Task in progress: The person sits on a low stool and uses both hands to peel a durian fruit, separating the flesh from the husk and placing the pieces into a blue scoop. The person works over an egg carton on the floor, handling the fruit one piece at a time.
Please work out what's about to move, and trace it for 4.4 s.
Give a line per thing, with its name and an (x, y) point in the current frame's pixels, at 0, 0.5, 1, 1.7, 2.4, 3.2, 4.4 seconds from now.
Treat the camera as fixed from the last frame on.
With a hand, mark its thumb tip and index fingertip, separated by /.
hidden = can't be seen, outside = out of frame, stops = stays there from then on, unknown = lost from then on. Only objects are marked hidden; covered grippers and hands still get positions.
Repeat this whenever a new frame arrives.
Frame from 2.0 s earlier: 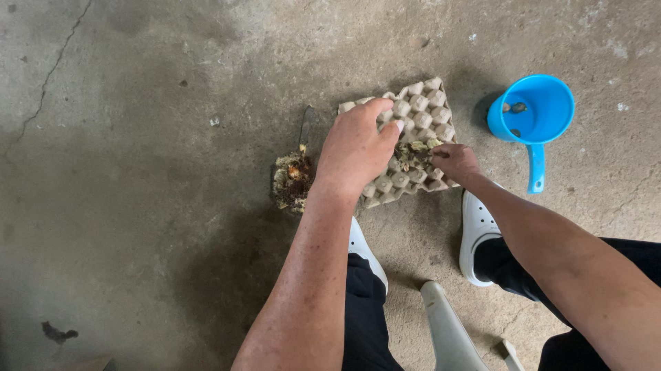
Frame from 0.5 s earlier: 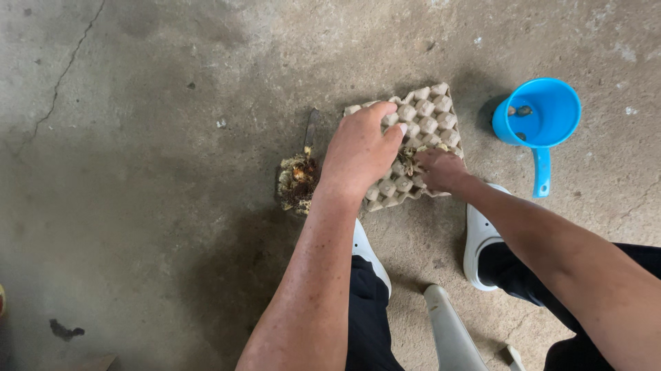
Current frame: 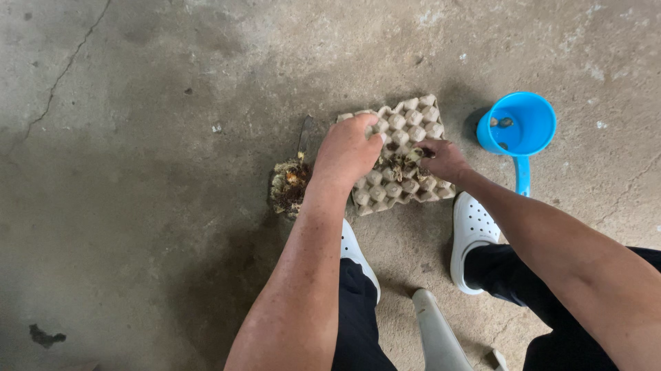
pale yellow fibrous fruit piece: (418, 155) (421, 149) (427, 143) (441, 127) (430, 119) (425, 122) (436, 106)
left hand: (376, 140)/(374, 121) (381, 144)/(377, 129) (384, 144)/(380, 128) (417, 138)/(415, 109) (429, 137)/(418, 109) (419, 134)/(420, 97) (398, 119)/(404, 78)
right hand: (425, 161)/(416, 149) (428, 158)/(419, 139) (429, 153)/(425, 134) (442, 137)/(440, 120) (430, 134)/(436, 107) (436, 121)/(429, 116) (468, 111)/(449, 74)

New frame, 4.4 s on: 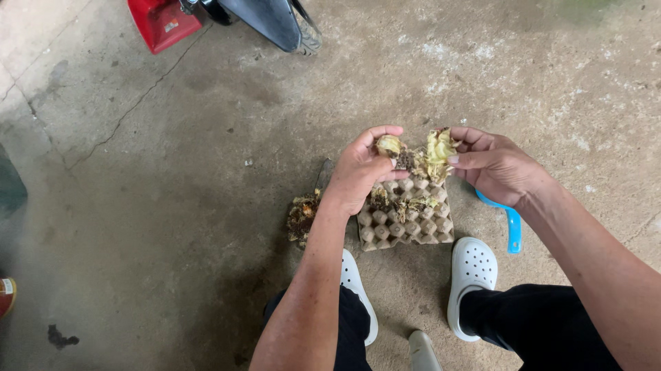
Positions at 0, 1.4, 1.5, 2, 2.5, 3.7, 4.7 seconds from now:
left hand: (395, 161)/(402, 133) (402, 172)/(414, 139) (408, 177)/(424, 141) (413, 174)/(418, 132) (409, 173)/(419, 141) (408, 174)/(430, 146) (413, 176)/(423, 144)
right hand: (450, 161)/(437, 135) (439, 161)/(430, 148) (429, 165)/(425, 158) (433, 165)/(432, 153) (423, 166)/(425, 159) (428, 166)/(427, 162) (425, 166)/(424, 156)

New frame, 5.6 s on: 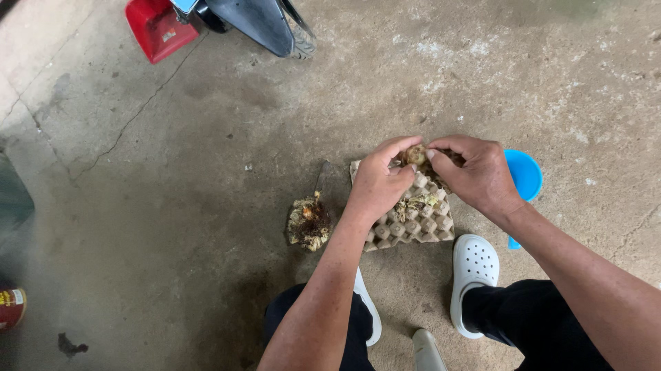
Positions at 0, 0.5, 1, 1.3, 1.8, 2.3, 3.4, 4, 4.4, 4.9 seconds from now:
left hand: (416, 171)/(424, 138) (416, 168)/(424, 139) (423, 171)/(432, 140) (415, 165)/(419, 139) (408, 158)/(409, 138) (410, 166)/(417, 141) (418, 163)/(417, 133) (406, 160)/(406, 135) (401, 151)/(399, 132) (413, 163)/(411, 141)
right hand: (432, 154)/(428, 149) (429, 160)/(429, 153) (438, 155)/(434, 147) (440, 150)/(435, 146) (434, 152)/(430, 138) (432, 159)/(431, 158) (429, 155)/(431, 148) (424, 157)/(426, 151) (425, 171)/(424, 159) (421, 162)/(424, 154)

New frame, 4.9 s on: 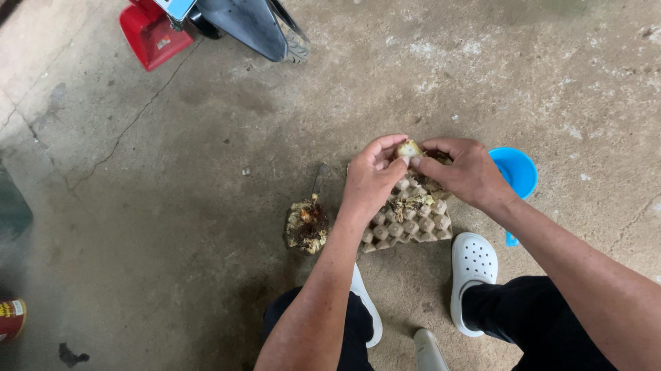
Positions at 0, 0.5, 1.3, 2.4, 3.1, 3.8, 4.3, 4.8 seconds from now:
pale yellow fibrous fruit piece: (417, 156) (416, 159) (416, 158) (424, 164) stops
left hand: (408, 164)/(406, 141) (402, 161)/(411, 142) (408, 165)/(412, 141) (408, 154)/(413, 143) (407, 156)/(418, 143) (414, 170)/(417, 148) (405, 155)/(403, 142) (402, 149)/(408, 137)
right hand: (416, 162)/(419, 154) (424, 162)/(423, 155) (423, 162)/(420, 155) (431, 153)/(426, 150) (431, 151)/(424, 156) (429, 153)/(425, 155) (421, 157)/(417, 153) (428, 154)/(424, 156)

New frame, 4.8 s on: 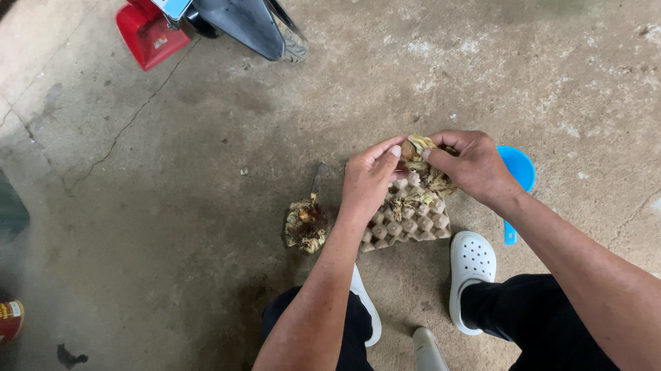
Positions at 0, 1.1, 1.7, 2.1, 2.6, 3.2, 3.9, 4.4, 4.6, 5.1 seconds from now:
pale yellow fibrous fruit piece: (426, 161) (428, 162) (427, 159) (426, 161) (426, 167) (432, 173) (425, 161) stops
left hand: (399, 148)/(405, 137) (406, 159)/(413, 146) (409, 159)/(407, 142) (400, 146)/(408, 144) (398, 144)/(404, 157) (408, 154)/(411, 145) (408, 157)/(411, 143) (408, 165)/(410, 148) (411, 167)/(413, 151) (403, 155)/(404, 137)
right hand: (426, 154)/(421, 156) (426, 150)/(423, 150) (420, 158)/(425, 155) (430, 156)/(425, 154) (429, 164)/(422, 163) (428, 167)/(423, 169) (428, 159)/(424, 160) (423, 163)/(419, 159) (427, 161)/(421, 157) (426, 157)/(421, 153)

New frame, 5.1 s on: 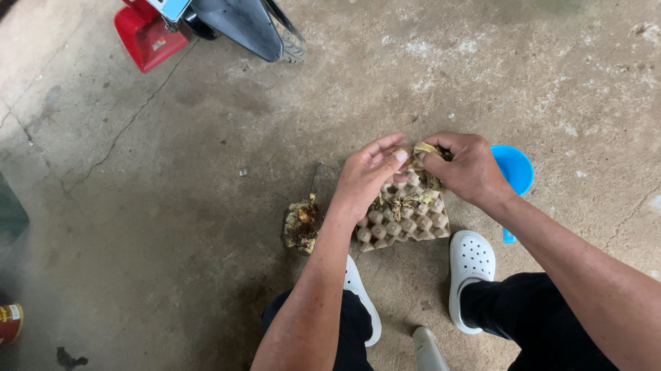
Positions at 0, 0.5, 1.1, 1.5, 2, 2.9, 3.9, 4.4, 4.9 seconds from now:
pale yellow fibrous fruit piece: (427, 161) (426, 165) (429, 162) (426, 167) (432, 166) (426, 162) (440, 164) (419, 160) (415, 163)
left hand: (402, 156)/(403, 138) (405, 169)/(406, 147) (413, 169)/(417, 147) (401, 156)/(413, 140) (406, 162)/(409, 131) (404, 161)/(412, 145) (409, 165)/(408, 167) (403, 160)/(401, 166) (394, 154)/(392, 158)
right hand: (425, 157)/(420, 153) (415, 160)/(416, 154) (425, 160)/(422, 162) (424, 160)/(416, 162) (422, 153)/(416, 152) (421, 161)/(417, 158) (438, 131)/(430, 141) (431, 142)/(418, 144) (428, 167)/(420, 151)

